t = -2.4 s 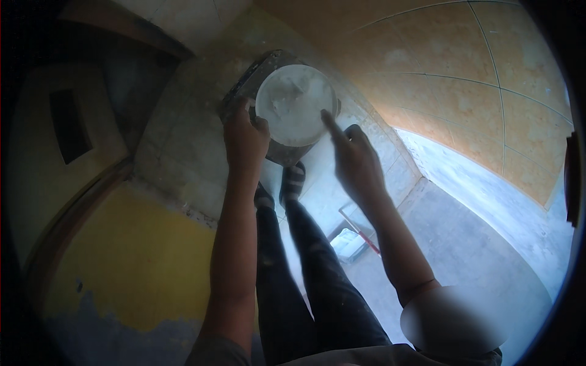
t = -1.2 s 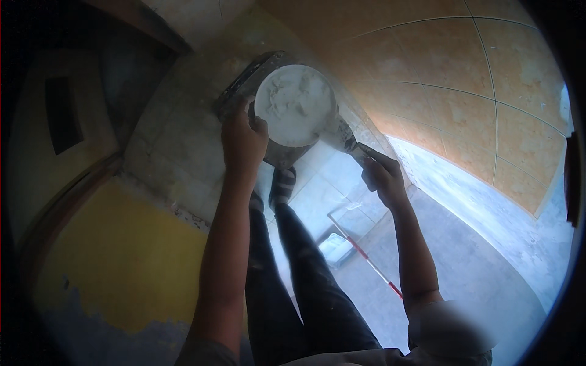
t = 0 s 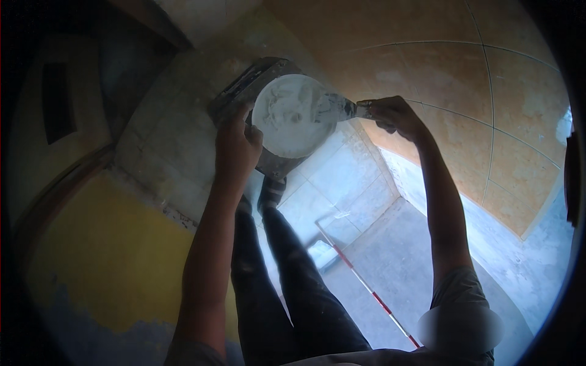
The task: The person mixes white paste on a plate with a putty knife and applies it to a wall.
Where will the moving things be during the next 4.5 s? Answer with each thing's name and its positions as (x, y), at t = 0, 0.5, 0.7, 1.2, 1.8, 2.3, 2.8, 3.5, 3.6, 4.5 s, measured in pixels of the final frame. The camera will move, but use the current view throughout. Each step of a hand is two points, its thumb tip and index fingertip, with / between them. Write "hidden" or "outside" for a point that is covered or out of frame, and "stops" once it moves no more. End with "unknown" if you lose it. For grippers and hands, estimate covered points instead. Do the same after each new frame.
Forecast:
putty knife with wooden handle: (350, 109) (330, 86) (314, 78) (267, 89) (298, 148) (339, 152) (330, 132) (291, 144) (292, 148) (340, 160)
round white dish of paste: (294, 115) (284, 124) (280, 127) (280, 129) (286, 127) (290, 126) (293, 122) (286, 128) (288, 128) (284, 124)
left hand: (251, 128)/(250, 105) (241, 135)/(241, 111) (241, 136)/(242, 113) (241, 137)/(240, 115) (246, 136)/(245, 114) (250, 136)/(249, 114) (251, 133)/(252, 112) (245, 136)/(245, 116) (247, 136)/(247, 116) (245, 134)/(244, 112)
right hand: (371, 109)/(364, 112) (344, 80)/(340, 80) (324, 67)/(325, 66) (267, 86)/(265, 72) (309, 184)/(305, 155) (359, 175)/(352, 163) (352, 142)/(342, 144) (306, 182)/(299, 150) (304, 190)/(299, 157) (366, 174)/(354, 174)

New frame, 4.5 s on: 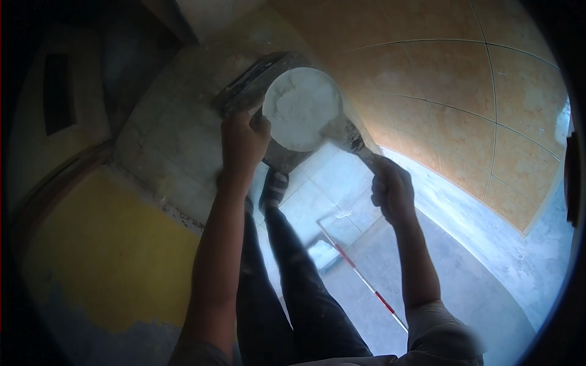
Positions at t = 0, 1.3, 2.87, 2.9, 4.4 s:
putty knife with wooden handle: (357, 146) (343, 77) (320, 147) (320, 151) (344, 140)
round white dish of paste: (302, 109) (309, 106) (312, 124) stops
right hand: (384, 161)/(371, 162) (365, 68)/(360, 75) (337, 189)/(327, 158) (338, 191)/(329, 160) (358, 177)/(353, 152)

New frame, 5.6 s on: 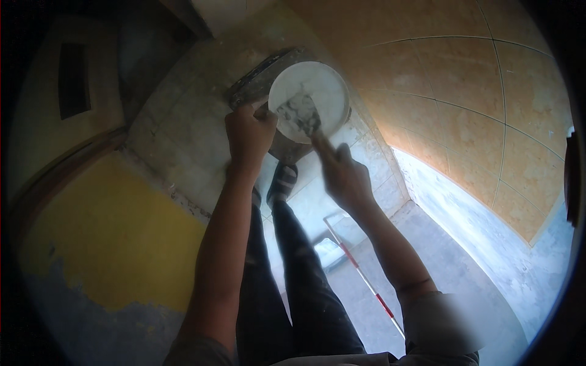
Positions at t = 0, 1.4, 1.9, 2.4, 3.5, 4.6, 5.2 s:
putty knife with wooden handle: (313, 130) (344, 124) (370, 110) (367, 119) (344, 150) (318, 124) (329, 146)
round white dish of paste: (309, 102) (318, 96) (318, 95) (307, 92) (309, 98) stops
left hand: (270, 113)/(267, 96) (277, 91)/(278, 76) (279, 96)/(278, 82) (268, 106)/(260, 83) (272, 117)/(266, 95) stops
right hand: (332, 165)/(320, 136) (360, 151)/(350, 129) (391, 134)/(382, 114) (384, 142)/(380, 123) (363, 161)/(352, 159) (327, 158)/(325, 131) (340, 176)/(334, 153)

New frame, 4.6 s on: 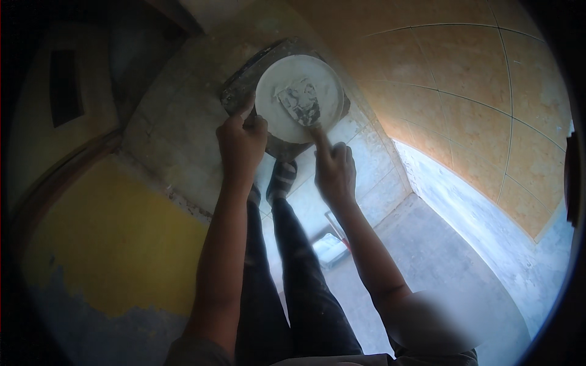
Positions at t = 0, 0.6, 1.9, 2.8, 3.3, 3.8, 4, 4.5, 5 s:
putty knife with wooden handle: (310, 122) (324, 144) (376, 119) (338, 140) (338, 149) (313, 105) (335, 97) (333, 46) (313, 60)
round white dish of paste: (299, 99) (301, 98) (304, 95) (282, 100) (282, 96) (287, 95) (283, 99) (285, 96) (278, 107)
left hand: (256, 118)/(252, 98) (259, 117)/(253, 94) (263, 118)/(252, 97) (242, 121)/(237, 102) (243, 117)/(239, 99) (247, 116)/(241, 98) (242, 118)/(237, 98) (243, 118)/(239, 97) (239, 126)/(235, 106)
right hand: (322, 157)/(318, 129) (337, 175)/(329, 152) (405, 144)/(391, 131) (355, 146)/(351, 142) (359, 161)/(348, 154) (342, 116)/(330, 113) (366, 94)/(354, 97) (346, 23)/(343, 33) (329, 38)/(324, 48)

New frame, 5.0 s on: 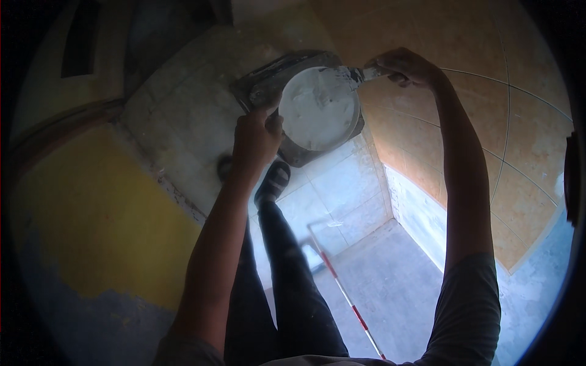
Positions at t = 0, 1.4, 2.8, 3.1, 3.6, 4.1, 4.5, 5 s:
putty knife with wooden handle: (358, 75) (372, 136) (366, 137) (371, 135) (351, 139) (349, 154) (366, 163) (345, 169)
round white dish of paste: (319, 109) (330, 107) (334, 108) (337, 108) (335, 108) (333, 110) (331, 107) (334, 99)
left hand: (277, 117)/(276, 97) (289, 117)/(287, 93) (295, 118)/(290, 95) (298, 118)/(293, 94) (295, 119)/(291, 95) (293, 122)/(289, 97) (294, 123)/(287, 101) (302, 122)/(289, 94)
right hand: (378, 61)/(369, 67) (396, 154)/(380, 143) (391, 163)/(375, 149) (390, 157)/(377, 147) (366, 178)/(360, 156) (353, 199)/(353, 184) (372, 209)/(379, 184) (345, 210)/(350, 186)

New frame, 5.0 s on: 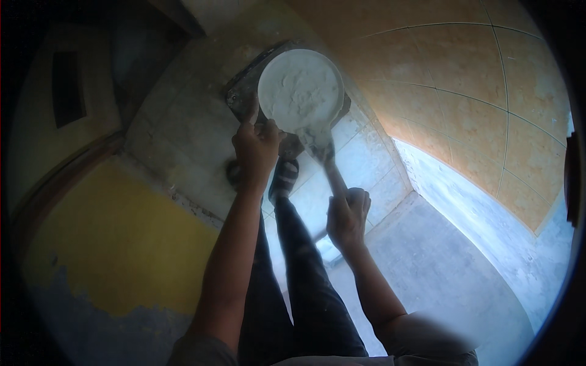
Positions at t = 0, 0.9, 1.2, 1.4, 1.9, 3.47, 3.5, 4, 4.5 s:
putty knife with wooden handle: (327, 159) (305, 157) (312, 121) (330, 139) (320, 115) (315, 134) (321, 136) (307, 127) (291, 137)
round white dish of paste: (300, 91) (302, 89) (305, 87) (299, 88) (295, 84) (300, 82) (300, 82) (279, 90) (279, 90)
left hand: (273, 122)/(256, 99) (261, 106)/(258, 99) (264, 105)/(260, 96) (260, 106)/(255, 98) (255, 105)/(254, 97) (261, 105)/(258, 99) (261, 105)/(259, 98) (237, 116)/(224, 109) (226, 122)/(238, 121)
right hand: (336, 200)/(334, 176) (304, 203)/(308, 172) (303, 168)/(316, 135) (333, 189)/(336, 160) (324, 157)/(326, 132) (316, 175)/(318, 156) (320, 176)/(323, 158) (309, 172)/(310, 144) (304, 179)/(298, 148)

